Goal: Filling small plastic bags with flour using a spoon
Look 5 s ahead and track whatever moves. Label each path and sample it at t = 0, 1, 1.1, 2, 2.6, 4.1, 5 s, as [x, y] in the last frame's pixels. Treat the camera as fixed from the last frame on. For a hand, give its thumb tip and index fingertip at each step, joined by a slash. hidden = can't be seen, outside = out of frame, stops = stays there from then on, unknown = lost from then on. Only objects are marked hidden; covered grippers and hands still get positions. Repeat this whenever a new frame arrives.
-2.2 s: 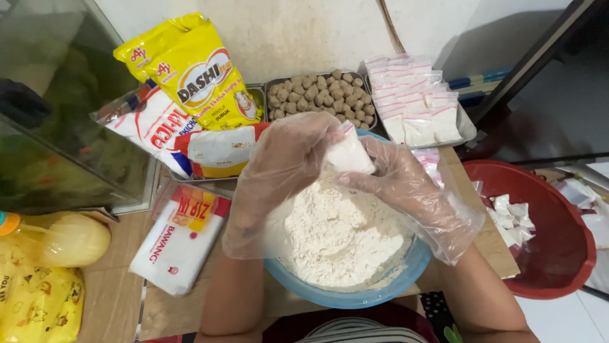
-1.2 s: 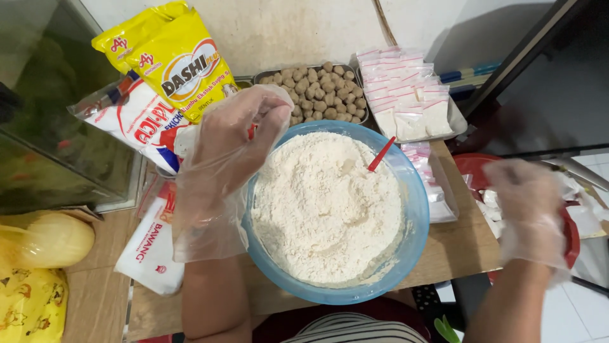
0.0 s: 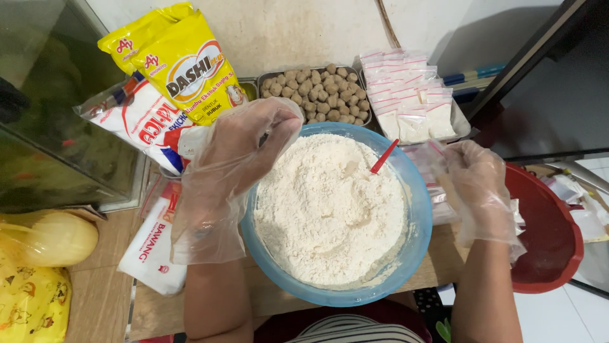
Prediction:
small clear zip bag with red seal: [436, 164] [385, 197] [386, 195] [332, 152] [356, 189] [370, 184] [374, 174]
left hand: [296, 120]/[294, 127] [376, 175]/[367, 182] [373, 174]/[361, 182] [302, 130]/[295, 133] [344, 161]/[343, 167] [354, 176]/[373, 170] [347, 173]/[343, 178]
right hand: [451, 153]/[445, 158] [395, 184]/[410, 170] [408, 178]/[416, 171] [422, 173]/[417, 156] [376, 190]/[373, 159] [366, 180]/[371, 174] [382, 159]/[379, 158]

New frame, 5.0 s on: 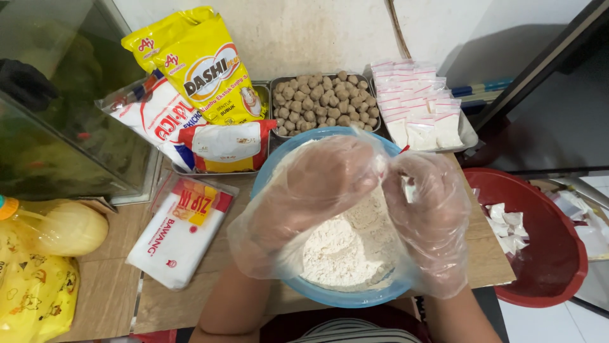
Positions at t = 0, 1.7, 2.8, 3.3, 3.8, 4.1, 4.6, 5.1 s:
small clear zip bag with red seal: [385, 177] [403, 166] [377, 177] [377, 184] [370, 181] [366, 179] [371, 177] [359, 179]
left hand: [359, 176]/[354, 181] [381, 160]/[397, 124] [365, 117]/[366, 137] [357, 131]/[370, 161] [355, 140]/[370, 170] [344, 138]/[350, 171] [377, 152]/[383, 142] [364, 160]/[357, 168]
right hand: [394, 164]/[392, 162] [389, 171]/[387, 177] [373, 200]/[363, 155] [367, 199]/[366, 213] [350, 219]/[362, 217] [365, 188]/[343, 173] [367, 177]/[357, 170] [362, 186]/[350, 177]

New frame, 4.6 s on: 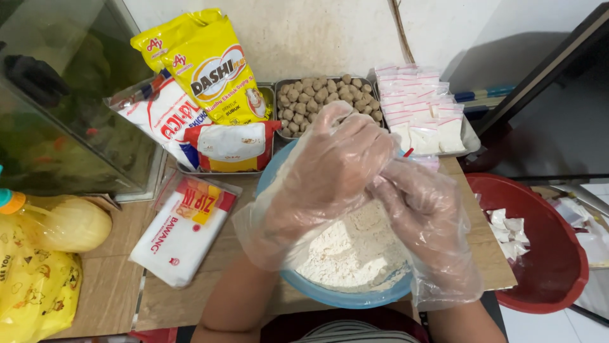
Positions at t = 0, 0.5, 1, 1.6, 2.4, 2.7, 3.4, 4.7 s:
red plastic spoon: [406, 154] [406, 154] [397, 165] [391, 171] [393, 166] [395, 167] [426, 132] [445, 136]
small clear zip bag with red seal: [376, 181] [364, 183] [369, 173] [319, 140] [324, 140] [327, 143] [334, 143] [328, 126]
left hand: [382, 156]/[389, 147] [369, 164]/[363, 172] [390, 170]/[379, 164] [350, 136]/[330, 134] [343, 144]/[323, 143] [338, 142]/[324, 145] [346, 140]/[332, 144] [364, 136]/[342, 141]
right hand: [373, 180]/[363, 174] [368, 190]/[356, 181] [386, 171]/[401, 156] [389, 167]/[389, 175] [408, 154]/[400, 160] [413, 149]/[407, 159] [463, 108]/[453, 129] [491, 128]/[472, 134]

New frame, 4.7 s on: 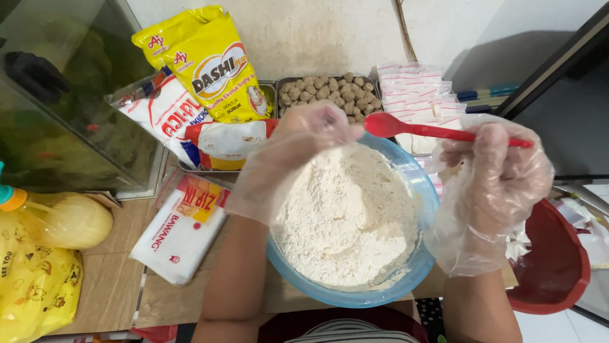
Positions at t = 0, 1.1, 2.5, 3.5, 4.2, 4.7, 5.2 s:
red plastic spoon: [445, 133] [399, 154] [401, 138] [402, 162] [412, 120] [385, 128] [445, 132]
small clear zip bag with red seal: [327, 123] [317, 124] [330, 135] [322, 126] [332, 140] [334, 143] [327, 129]
left hand: [364, 133]/[342, 138] [344, 136]/[326, 136] [357, 150]/[345, 146] [347, 133]/[333, 135] [355, 151]/[336, 154] [364, 158]/[343, 152] [358, 141]/[340, 141]
right hand: [493, 125]/[472, 131] [421, 140]/[413, 148] [433, 141]/[423, 142] [424, 144]/[416, 155] [451, 97]/[440, 119] [408, 111]/[406, 140] [495, 121]/[473, 128]

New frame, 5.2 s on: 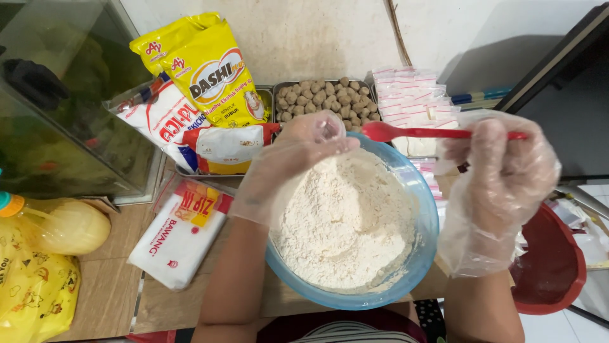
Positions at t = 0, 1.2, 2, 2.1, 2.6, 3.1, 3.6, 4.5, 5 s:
red plastic spoon: [442, 133] [418, 151] [385, 124] [379, 127] [434, 125] [401, 145] [398, 159] [370, 116] [416, 128]
small clear zip bag with red seal: [325, 131] [322, 130] [333, 142] [332, 142] [318, 123] [305, 116] [317, 126] [326, 139] [325, 131]
left hand: [356, 143]/[339, 143] [343, 140]/[331, 144] [363, 155]/[333, 156] [363, 155]/[339, 154] [347, 128]/[332, 133] [340, 121]/[326, 122] [345, 137]/[331, 133] [354, 150]/[326, 155] [350, 142]/[335, 130]
right hand: [489, 123]/[469, 129] [446, 135]/[439, 142] [406, 100]/[401, 120] [398, 108]/[391, 123] [478, 114]/[463, 124] [413, 131]/[409, 140] [415, 136]/[411, 149] [391, 89]/[386, 117] [456, 118]/[440, 125]

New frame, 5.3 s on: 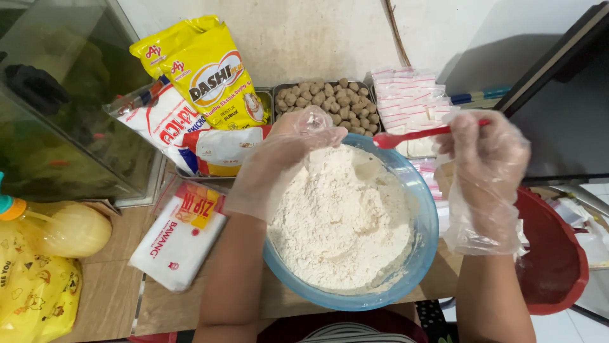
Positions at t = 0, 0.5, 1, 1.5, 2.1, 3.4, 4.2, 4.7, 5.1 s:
red plastic spoon: [428, 132] [393, 162] [408, 153] [393, 112] [358, 126] [370, 130] [394, 172] hidden hidden
small clear zip bag with red seal: [313, 124] [317, 127] [319, 131] [327, 139] [324, 142] [329, 143] [330, 142] [338, 150] [342, 161]
left hand: [344, 130]/[325, 137] [350, 140]/[335, 125] [341, 142]/[326, 146] [350, 151]/[332, 132] [352, 159]/[340, 134] [355, 160]/[336, 153] [356, 156]/[339, 128] [351, 148]/[341, 139] [351, 169]/[352, 134]
right hand: [462, 113]/[451, 124] [409, 145]/[405, 157] [431, 124]/[433, 142] [423, 78]/[418, 100] [376, 103]/[371, 116] [401, 111]/[392, 125] [409, 155]/[406, 159] [339, 148]/[340, 154] [358, 146]/[358, 145]

